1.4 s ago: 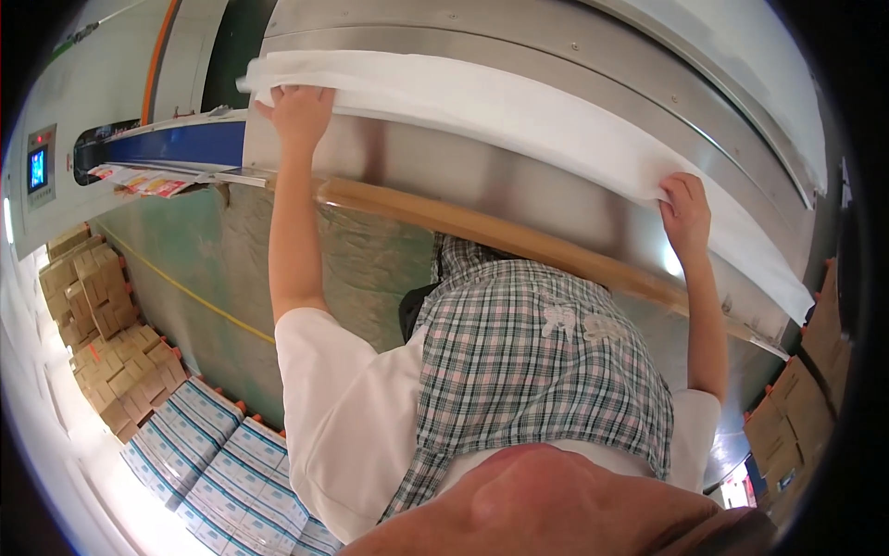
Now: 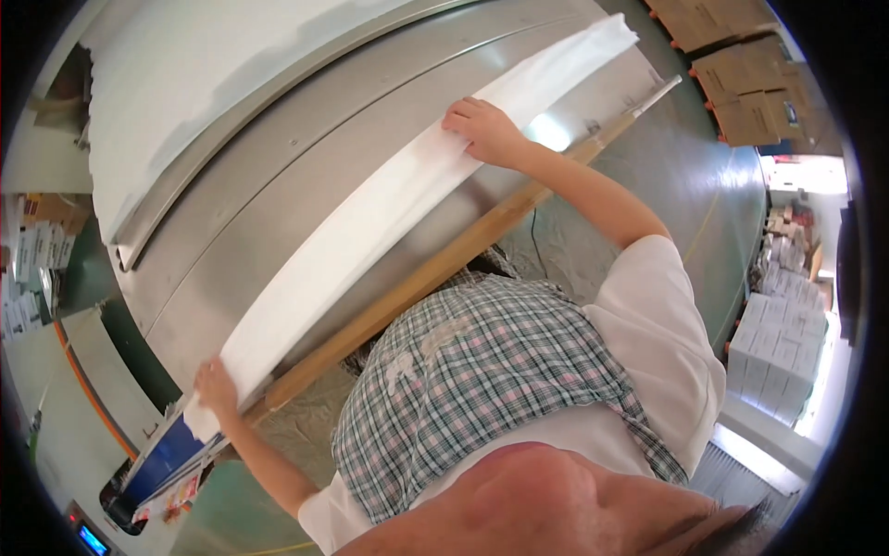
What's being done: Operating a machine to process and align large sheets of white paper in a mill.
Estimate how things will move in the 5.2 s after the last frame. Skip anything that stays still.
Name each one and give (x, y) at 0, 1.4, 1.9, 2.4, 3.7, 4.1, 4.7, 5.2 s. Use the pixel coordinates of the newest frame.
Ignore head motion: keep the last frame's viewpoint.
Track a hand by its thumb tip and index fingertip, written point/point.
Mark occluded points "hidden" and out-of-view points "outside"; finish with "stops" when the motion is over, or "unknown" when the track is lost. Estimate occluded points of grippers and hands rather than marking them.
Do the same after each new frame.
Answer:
long white paper stack: (364, 225) (489, 100) (417, 173) (350, 268) (176, 454) (169, 450) (72, 419) (72, 419)
left hand: (217, 360)/(211, 364) (242, 305)/(226, 311) (255, 303)/(243, 313) (280, 304)/(255, 312) (268, 542)/(237, 481) (212, 334)/(190, 326) (158, 303)/(159, 303) (113, 235)/(119, 232)
right hand: (468, 141)/(451, 129) (599, 26)/(591, 18) (555, 30)/(547, 34) (502, 115)/(479, 112) (259, 321)/(257, 309) (242, 344)/(231, 335) (331, 139)/(320, 125) (347, 142)/(332, 128)

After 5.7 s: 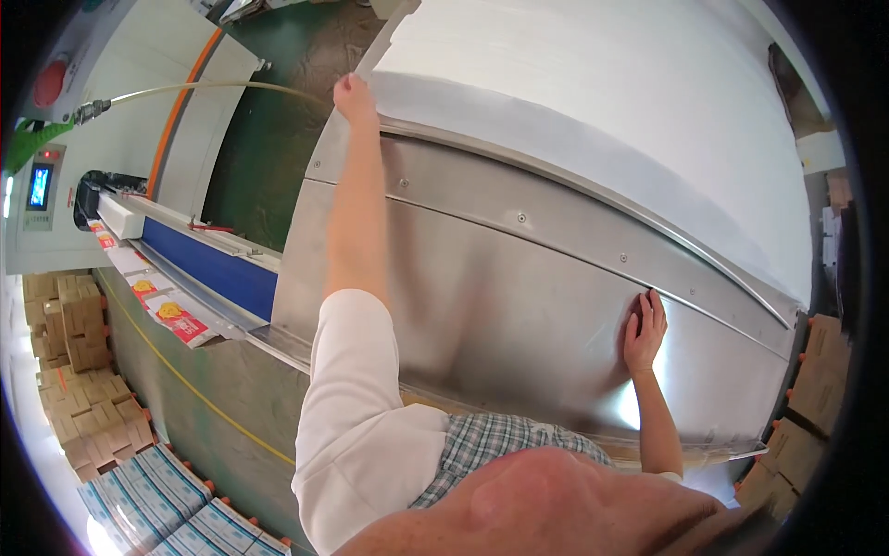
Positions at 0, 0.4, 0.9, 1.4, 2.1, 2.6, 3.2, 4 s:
long white paper stack: (590, 118) (590, 118) (574, 113) (610, 145) (673, 178) (749, 225) (724, 215) (634, 363)
left hand: (352, 75)/(355, 74) (379, 43)/(387, 47) (381, 54)/(389, 58) (534, 103)/(516, 77) (471, 132)/(485, 75) (423, 127)/(444, 72) (410, 102)/(426, 66) (341, 267)/(349, 229)
right hand: (637, 317)/(645, 296) (638, 322)/(644, 300) (638, 320)/(645, 298) (641, 309)/(646, 293) (655, 144)/(661, 144) (768, 286)/(766, 243) (788, 297)/(798, 278) (769, 411)/(778, 391)

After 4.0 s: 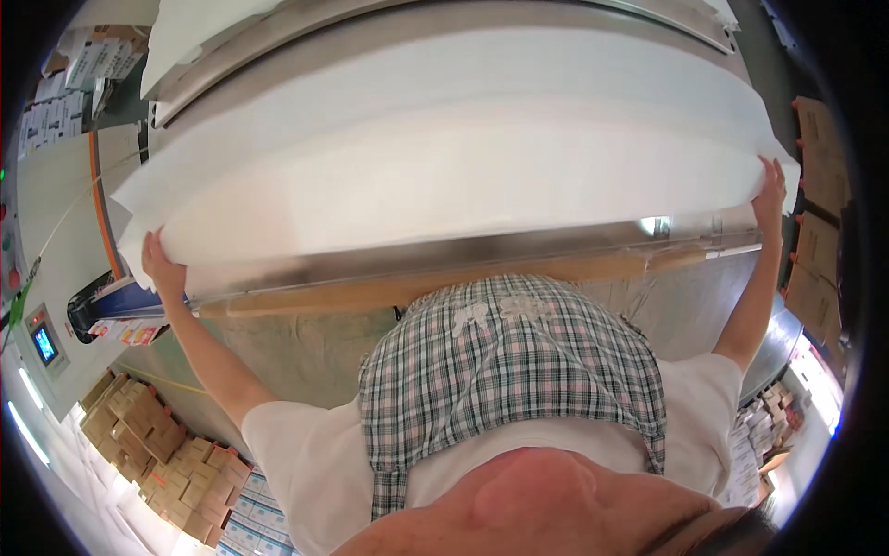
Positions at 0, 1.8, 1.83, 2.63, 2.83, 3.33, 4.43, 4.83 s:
long white paper stack: (458, 178) (378, 161) (376, 159) (374, 148) (417, 132) (464, 143) (387, 179) (308, 200)
left hand: (176, 249)/(159, 226) (360, 203)/(349, 179) (346, 200)/(335, 178) (202, 158)/(200, 158) (267, 144)/(265, 154) (214, 209)/(213, 214) (260, 212)/(240, 205) (274, 227)/(256, 222)
right hand: (763, 187)/(762, 155) (443, 150)/(420, 119) (436, 151)/(415, 121) (389, 169)/(378, 161) (404, 166)/(388, 149) (648, 118)/(646, 103) (674, 126)/(661, 104) (519, 168)/(506, 151)

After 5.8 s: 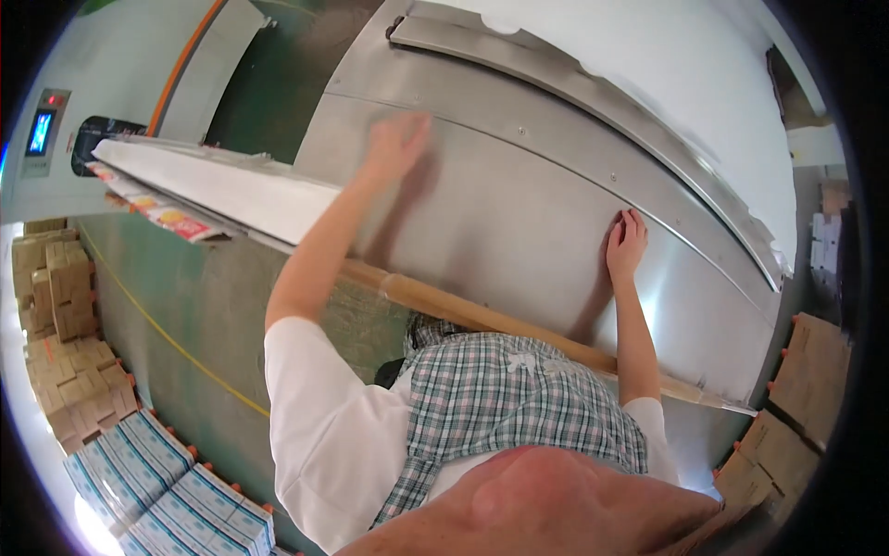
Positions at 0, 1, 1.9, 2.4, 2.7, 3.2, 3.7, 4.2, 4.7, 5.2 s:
long white paper stack: (653, 81) (616, 83) (609, 97) (567, 87) (594, 103) (606, 126) (592, 121) (575, 200) (528, 323) (543, 297)
left hand: (425, 128)/(422, 119) outside (504, 57)/(516, 18) (482, 58)/(495, 13) (455, 51)/(473, 13) (425, 44)/(445, 15) (425, 12)/outside (362, 72)/(377, 36) (336, 237)/(343, 206) (338, 167)/(364, 148)
right hand: (620, 224)/(625, 211) (624, 235)/(629, 218) (607, 119)/(608, 105) (625, 69)/(635, 75) (717, 161)/(724, 149) (768, 242)/(768, 211) (777, 239)/(788, 227) (773, 339)/(784, 318) (724, 386)/(732, 367) (743, 353)/(735, 332)

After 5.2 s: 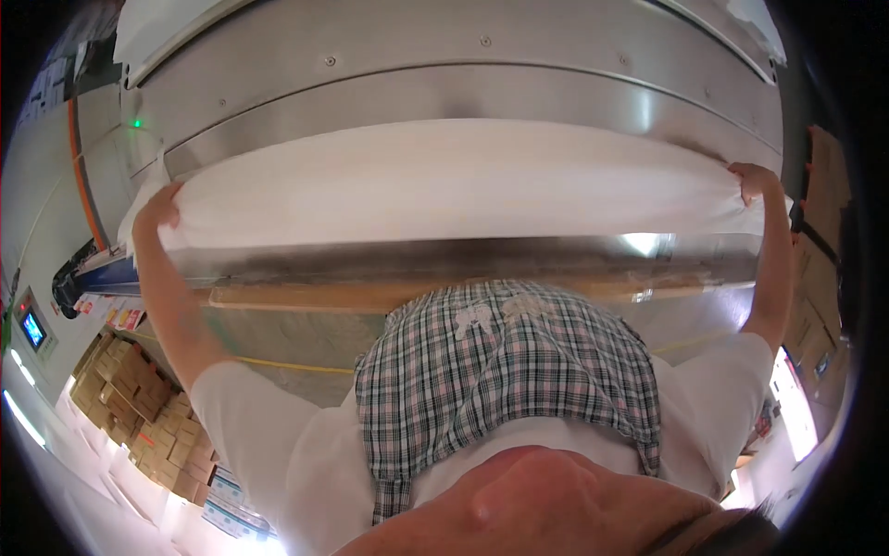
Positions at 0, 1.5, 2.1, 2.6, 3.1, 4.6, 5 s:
long white paper stack: (465, 181) (331, 129) (272, 218) (236, 217) (284, 180) (268, 197) (385, 147)
left hand: (166, 233)/(179, 193) (217, 295)/(213, 283) (193, 234)/(203, 200) (211, 279)/(209, 262) (125, 237)/(118, 231) (148, 237)/(158, 225) (162, 201)/(166, 203)
right hand: (750, 209)/(733, 175) (190, 146)/(190, 134) (118, 219)/(120, 208) (218, 233)/(210, 227) (229, 241)/(211, 242) (235, 260)/(209, 268) (239, 244)/(218, 243)

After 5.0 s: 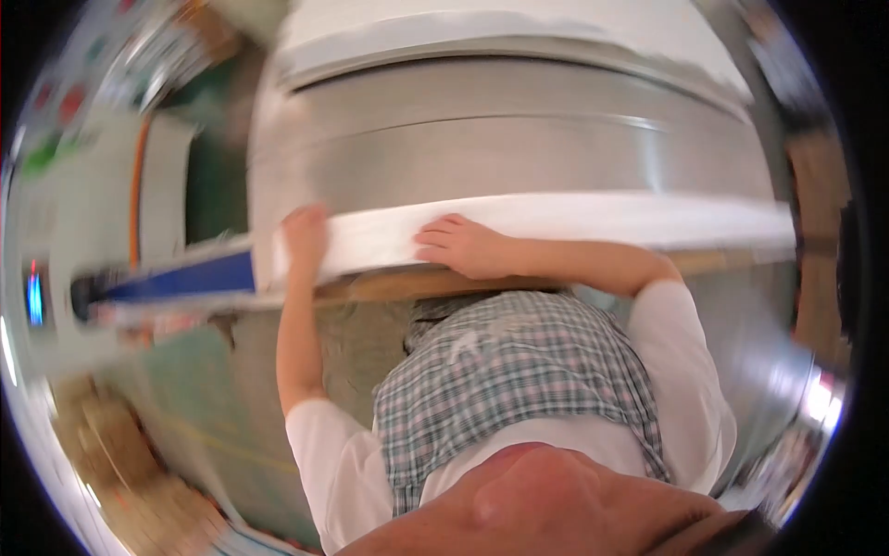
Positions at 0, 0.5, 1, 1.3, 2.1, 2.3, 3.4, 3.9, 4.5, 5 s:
long white paper stack: (535, 222) (525, 212) (613, 207) (757, 186) (610, 207) (572, 206) (310, 242) (122, 191) stops
long white paper stack: (514, 17) (514, 17) (514, 17) (514, 17) (514, 17) (514, 17) (514, 17) (514, 17) (514, 17) (418, 14)
left hand: (321, 211)/(320, 216) (270, 218)/(263, 225) (388, 189)/(362, 191) unknown
right hand: (449, 258)/(426, 252) (628, 199)/(624, 182) (749, 203)/(749, 194) (778, 217)/(781, 219) (747, 194)/(744, 189) (739, 198)/(729, 183) (481, 211)/(474, 203) (523, 122)/(524, 120) (525, 131)/(526, 129) (523, 129)/(523, 127)

